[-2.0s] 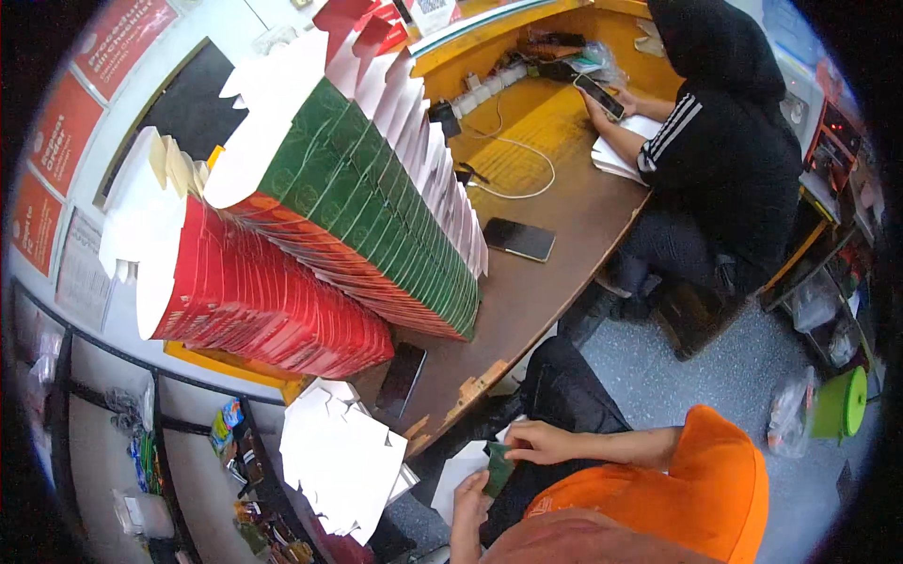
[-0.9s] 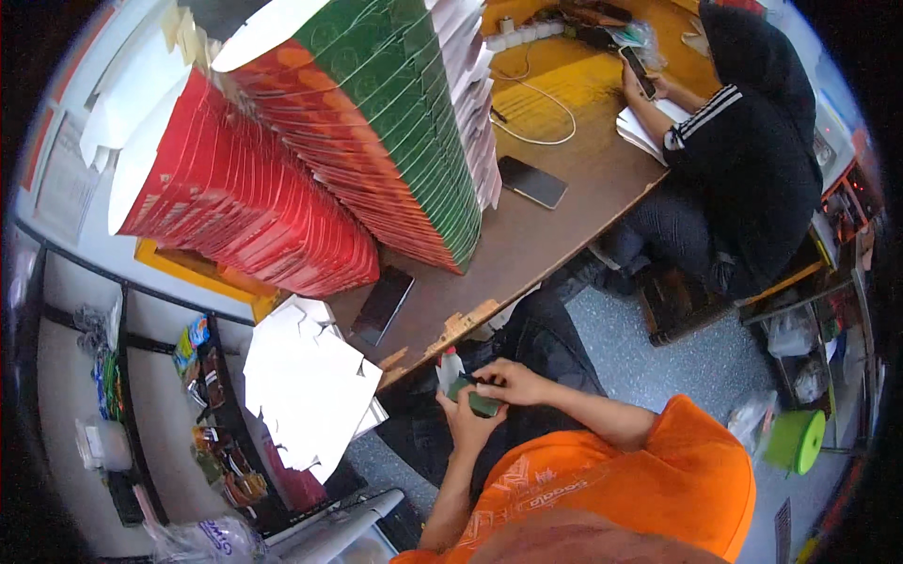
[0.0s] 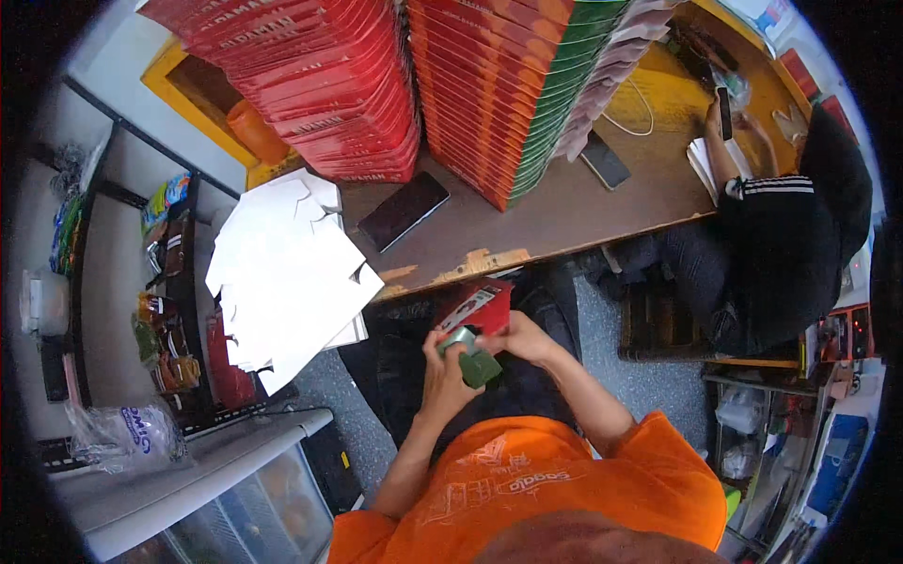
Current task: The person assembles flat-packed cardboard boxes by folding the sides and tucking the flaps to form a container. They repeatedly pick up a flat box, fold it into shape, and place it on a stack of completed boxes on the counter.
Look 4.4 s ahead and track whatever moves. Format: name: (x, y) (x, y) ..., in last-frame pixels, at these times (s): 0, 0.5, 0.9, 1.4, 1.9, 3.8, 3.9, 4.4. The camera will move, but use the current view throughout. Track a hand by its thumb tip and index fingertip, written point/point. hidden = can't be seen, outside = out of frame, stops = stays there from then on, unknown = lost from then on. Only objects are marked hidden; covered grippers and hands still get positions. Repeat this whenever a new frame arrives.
green and red cardboard food box: (476, 336) (478, 336) (469, 344) (465, 340) (477, 355) hidden hidden hidden
left hand: (483, 379)/(459, 342) (464, 390)/(449, 366) (462, 373)/(448, 389) (475, 364)/(470, 359) (440, 345)/(432, 335) unknown
right hand: (484, 337)/(480, 328) (515, 327)/(513, 322) (487, 373)/(474, 358) (495, 352)/(483, 342) (506, 345)/(504, 320) unknown

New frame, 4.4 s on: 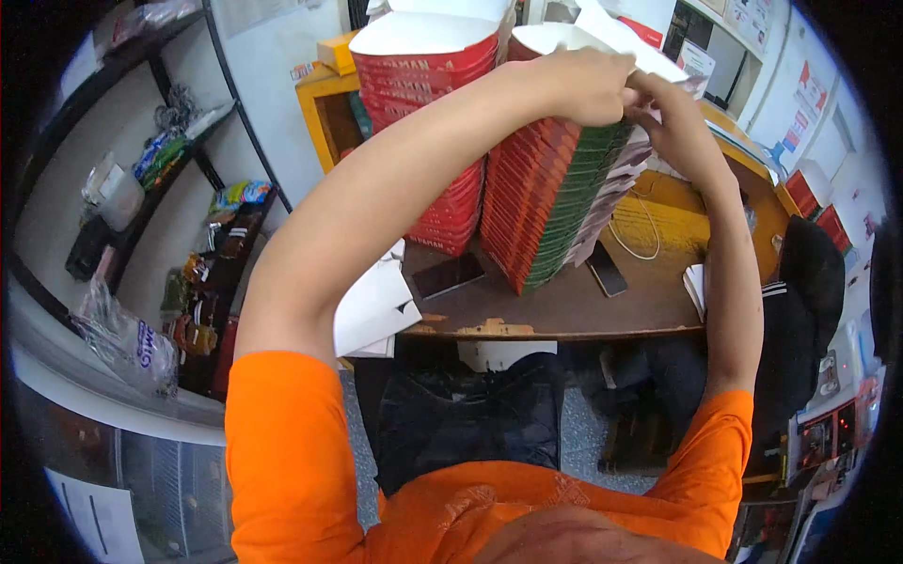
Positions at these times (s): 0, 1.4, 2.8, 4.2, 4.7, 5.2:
green and red cardboard food box: (590, 51) hidden hidden (621, 66) stops
green and red cardboard food box: (374, 307) (447, 412) (452, 407) (475, 390) (471, 386) (463, 376)
left hand: (630, 101)/(639, 72) (472, 401)/(473, 413) (478, 418)/(472, 408) (469, 434)/(479, 402) (465, 431)/(473, 396) (458, 398)/(439, 370)
right hand: (636, 115)/(629, 94) (496, 436)/(496, 421) (487, 424)/(488, 417) (483, 388)/(482, 391) (479, 400)/(481, 402) (495, 382)/(492, 385)

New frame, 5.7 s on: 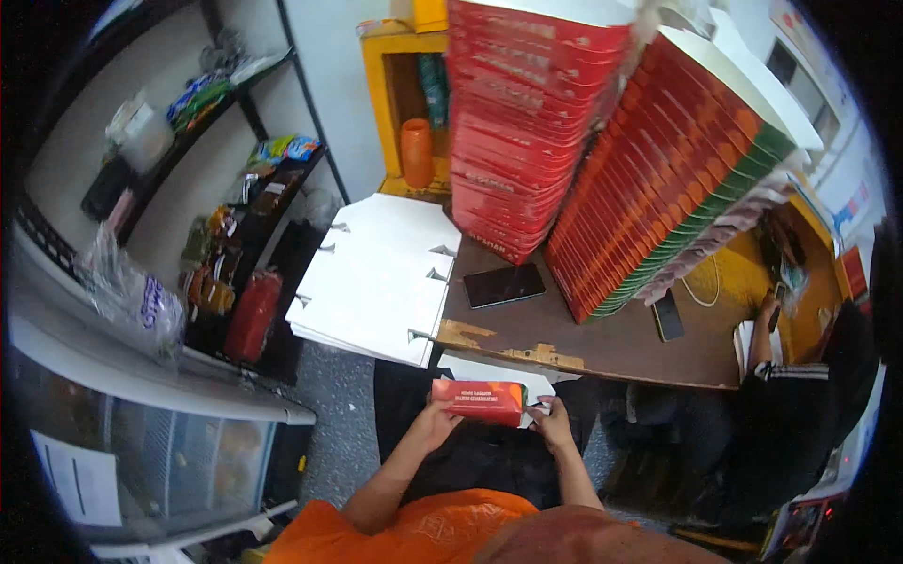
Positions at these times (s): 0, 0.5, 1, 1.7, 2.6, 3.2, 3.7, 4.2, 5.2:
green and red cardboard food box: (488, 396) (526, 415) (511, 429) (493, 425) (513, 425) (484, 438) (500, 439) (520, 442) (497, 433)
left hand: (449, 402)/(457, 388) (492, 454)/(488, 402) (497, 435)/(488, 444) (495, 447)/(486, 452) (471, 404)/(467, 403) (445, 414)/(453, 414) (465, 419)/(459, 412) (482, 425)/(481, 432) (452, 409)/(457, 417)
right hand: (532, 410)/(539, 404) (563, 414)/(558, 413) (533, 433)/(522, 424) (493, 453)/(496, 439) (551, 438)/(534, 424) (533, 439)/(518, 434) (545, 435)/(528, 428) (559, 438)/(551, 433) (549, 428)/(546, 406)

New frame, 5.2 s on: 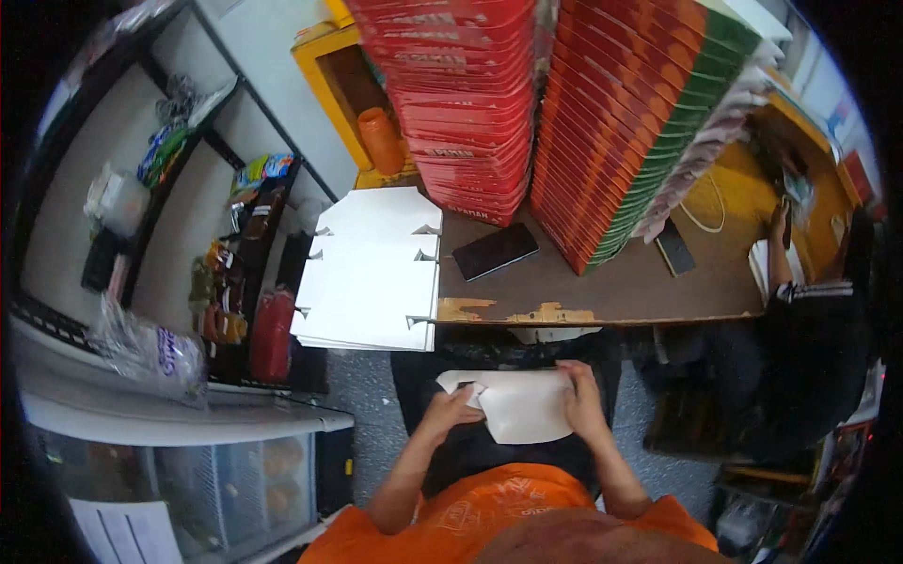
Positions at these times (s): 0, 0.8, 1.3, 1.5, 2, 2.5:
green and red cardboard food box: (519, 402) (523, 392) (534, 411) (532, 417) (530, 422) (526, 401)
left hand: (470, 386)/(478, 392) (483, 388)/(486, 385) (490, 395)/(493, 380) (489, 405)/(493, 389) (501, 420)/(505, 395) (499, 399)/(492, 397)
right hand: (570, 388)/(563, 365) (570, 389)/(561, 384) (571, 396)/(567, 390) (559, 394)/(559, 391) (551, 398)/(556, 396) (558, 386)/(569, 371)

